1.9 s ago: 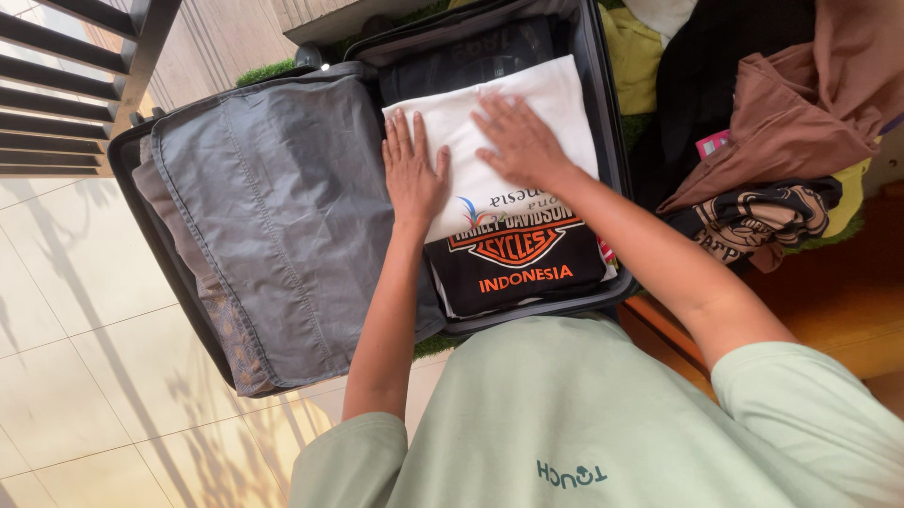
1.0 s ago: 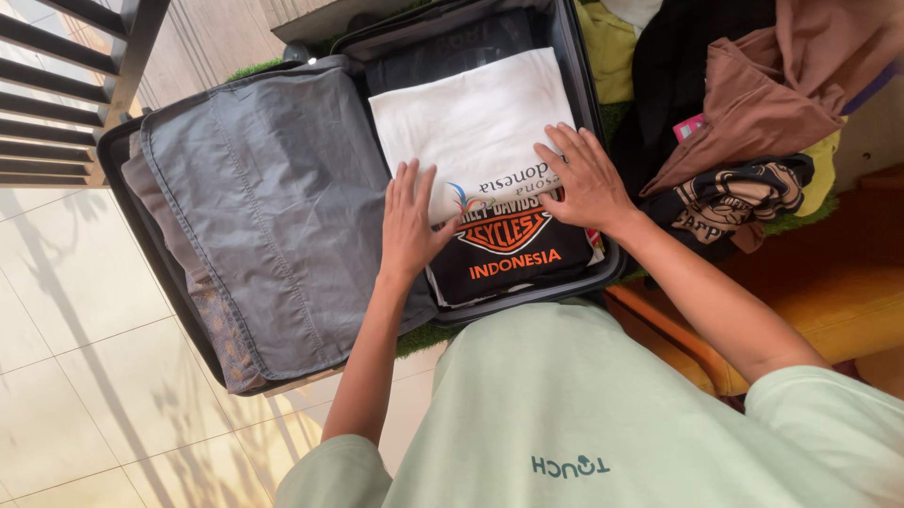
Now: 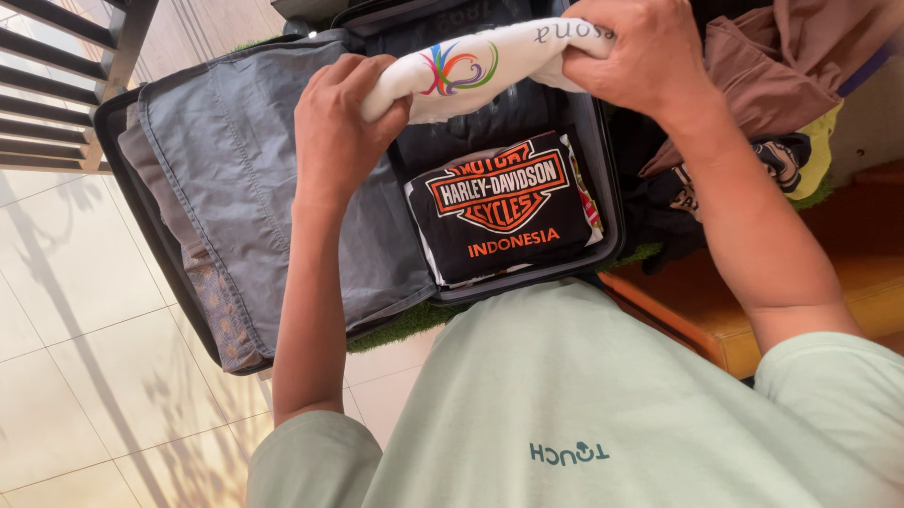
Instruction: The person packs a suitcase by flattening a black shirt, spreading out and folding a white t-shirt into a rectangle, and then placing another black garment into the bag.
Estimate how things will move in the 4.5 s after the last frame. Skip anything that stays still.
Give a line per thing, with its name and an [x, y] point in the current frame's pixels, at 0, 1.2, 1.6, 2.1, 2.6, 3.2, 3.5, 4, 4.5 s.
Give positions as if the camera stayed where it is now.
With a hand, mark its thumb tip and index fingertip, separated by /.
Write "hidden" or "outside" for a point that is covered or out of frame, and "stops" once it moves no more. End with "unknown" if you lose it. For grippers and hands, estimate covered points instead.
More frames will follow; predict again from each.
white Pesona Indonesia t-shirt: [480, 68] [458, 42] [457, 48] [462, 57] [457, 52] [465, 55] [457, 75] [584, 235] [546, 155]
left hand: [403, 94]/[394, 63] [417, 127]/[416, 89] [417, 139]/[415, 103] [413, 144]/[417, 108] [434, 99]/[399, 52] [471, 116]/[481, 121] [455, 120]/[437, 102] [532, 234]/[557, 198] [455, 198]/[449, 172]
right hand: [575, 52]/[572, 36] [534, 87]/[521, 56] [533, 95]/[523, 64] [539, 109]/[521, 75] [517, 71]/[534, 28] [510, 100]/[507, 78] [482, 185]/[489, 164] [609, 178]/[549, 175] [609, 90]/[595, 91]

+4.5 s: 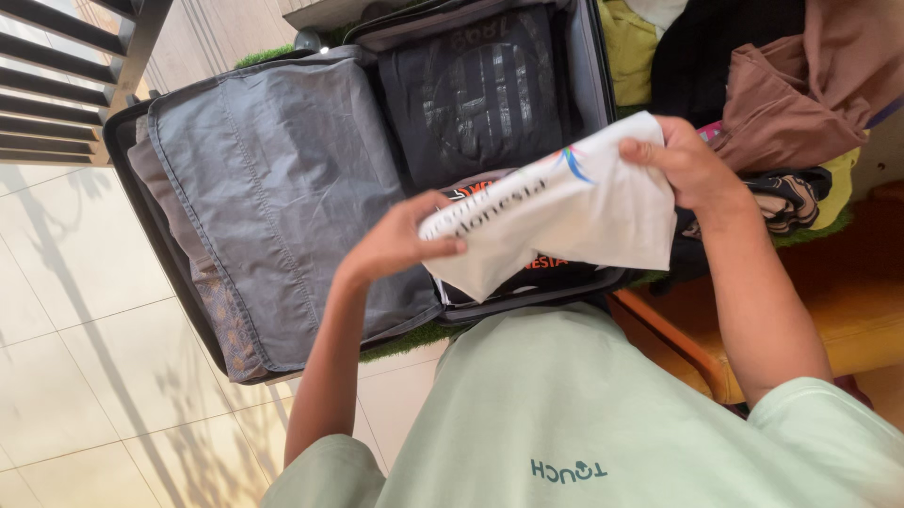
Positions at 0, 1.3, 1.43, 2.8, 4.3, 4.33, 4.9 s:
white Pesona Indonesia t-shirt: [558, 209] [481, 86] [484, 91] stops
black t-shirt with tan print: [777, 202] [777, 202] [777, 202] [777, 202] [796, 235] [794, 235] [787, 239]
pinkish-brown garment: [794, 92] [794, 92] [794, 92] [794, 92] [804, 96] [803, 100] [796, 123]
black garment with yellow stripes: [692, 59] [692, 59] [692, 59] [692, 59] [692, 59] [692, 59] [785, 72]
left hand: [464, 251]/[459, 220] [441, 127]/[405, 96] [443, 120]/[408, 85] [439, 155]/[409, 125] [740, 120]/[748, 107] [754, 129]/[763, 114] [786, 179]/[792, 157]
right hand: [625, 149]/[610, 145] [549, 88]/[574, 51] [540, 83]/[567, 31] [560, 157]/[567, 130] [786, 229]/[796, 205] [785, 229]/[796, 204] [768, 225]/[788, 197]

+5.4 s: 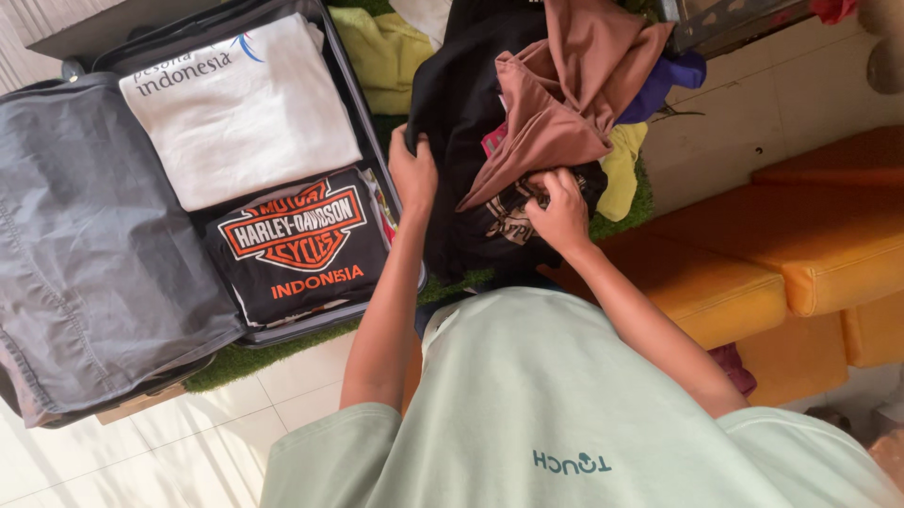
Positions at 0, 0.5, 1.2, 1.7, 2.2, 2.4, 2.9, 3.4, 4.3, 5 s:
black t-shirt with tan print: [516, 219] [515, 223] [398, 234] [305, 237] [214, 273] [196, 281] [113, 290] [220, 283] [183, 264] [221, 263]
left hand: [421, 133]/[413, 125] [487, 196]/[480, 164] [366, 235]/[377, 209] [263, 266]/[254, 253] [236, 332]/[229, 277] [205, 319]/[183, 284] [20, 288]/[2, 259] [181, 345]/[196, 313] [78, 300]/[91, 240] [278, 350]/[266, 271]
right hand: [533, 199]/[534, 183] [535, 198]/[533, 189] [441, 238]/[442, 178] [350, 205]/[344, 203] [227, 307]/[221, 299] [213, 329]/[205, 301] [263, 253]/[263, 222] [243, 304]/[230, 283] [286, 195]/[289, 204] [276, 263]/[274, 248]

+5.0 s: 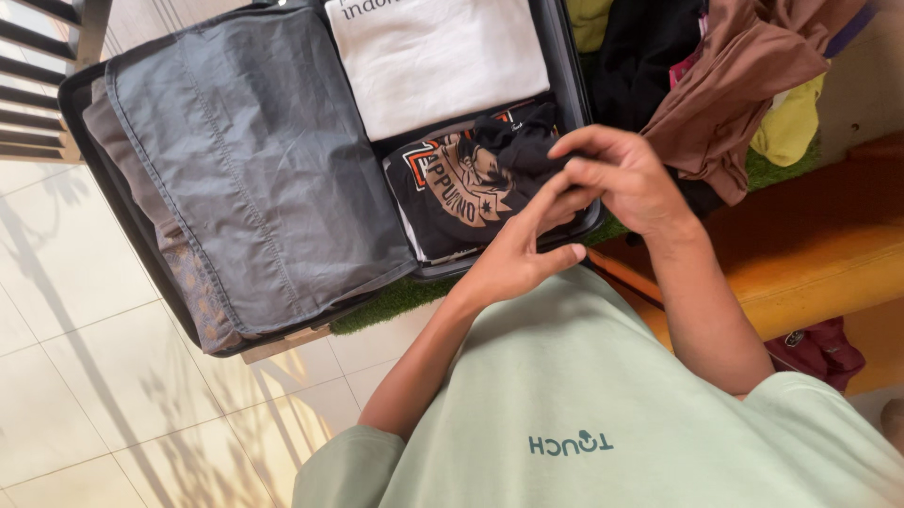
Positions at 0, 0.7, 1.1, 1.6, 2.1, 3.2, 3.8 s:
black t-shirt with tan print: [494, 169] [561, 186] [552, 161] [502, 169] [458, 220] [441, 35] [463, 55]
left hand: [584, 252]/[577, 170] [542, 174]/[551, 118] [507, 110]/[503, 93] [498, 177]/[507, 137] [403, 238]/[434, 189] outside [433, 163]/[433, 154]
right hand: [568, 168]/[551, 157] [628, 151]/[607, 151] [647, 124]/[623, 129] [513, 242]/[494, 214] [517, 197]/[506, 197] outside [545, 151]/[546, 129]

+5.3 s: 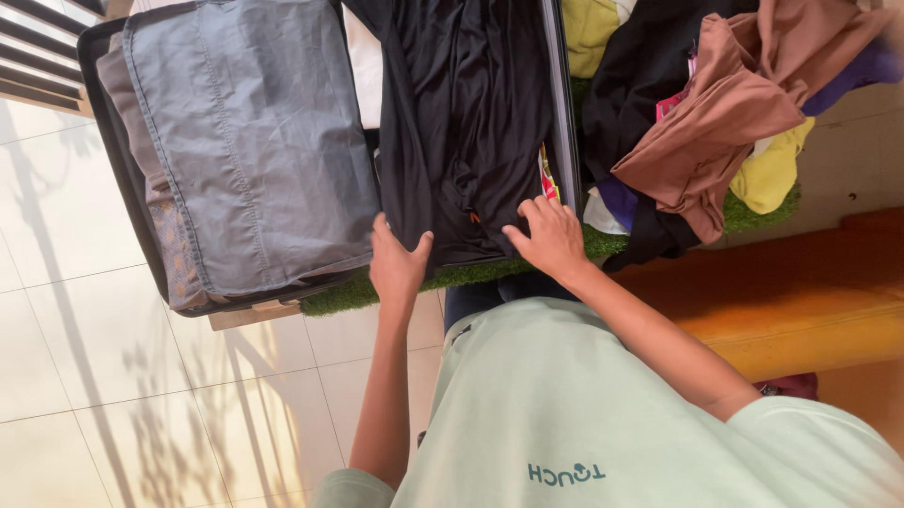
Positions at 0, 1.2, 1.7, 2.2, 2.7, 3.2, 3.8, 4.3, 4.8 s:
black t-shirt with tan print: [466, 120] [461, 145] [472, 152] [505, 183] [511, 193] [501, 172] [491, 156] [482, 148] [474, 115]
left hand: [432, 233]/[394, 219] [321, 290]/[326, 283] [437, 249]/[432, 245] [440, 285]/[443, 281] [461, 275]/[451, 279] [478, 292]/[471, 279] [405, 275]/[397, 276] [393, 209]/[376, 199] [387, 42]/outside
right hand: [507, 231]/[524, 217] [662, 216]/[667, 206] [531, 279]/[525, 265] [491, 276]/[496, 249] [655, 256]/[646, 253] [599, 274]/[603, 254] [596, 268]/[606, 267] [608, 196]/[628, 171] [589, 139]/[606, 123]

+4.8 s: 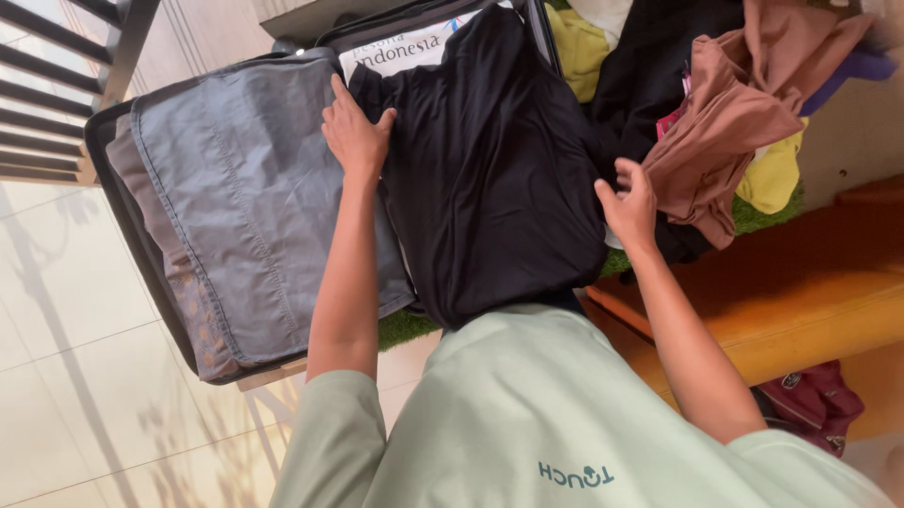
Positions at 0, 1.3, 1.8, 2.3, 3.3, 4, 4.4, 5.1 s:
black t-shirt with tan print: [487, 176] [465, 171] [466, 156] [458, 124] [487, 152] [471, 144] [465, 147] [479, 145]
left hand: [393, 112]/[333, 78] [338, 107]/[312, 87] [361, 42]/[353, 44] [341, 16]/[330, 15] [535, 188]/[536, 175] [586, 120]/[593, 140] [526, 162]/[514, 142] [558, 17]/[552, 9]
right hand: [602, 183]/[616, 166] [591, 118]/[591, 123] [519, 44]/[533, 48] outside [641, 163]/[643, 158] [627, 131]/[628, 128] [593, 139]/[595, 132] [576, 147]/[585, 129]

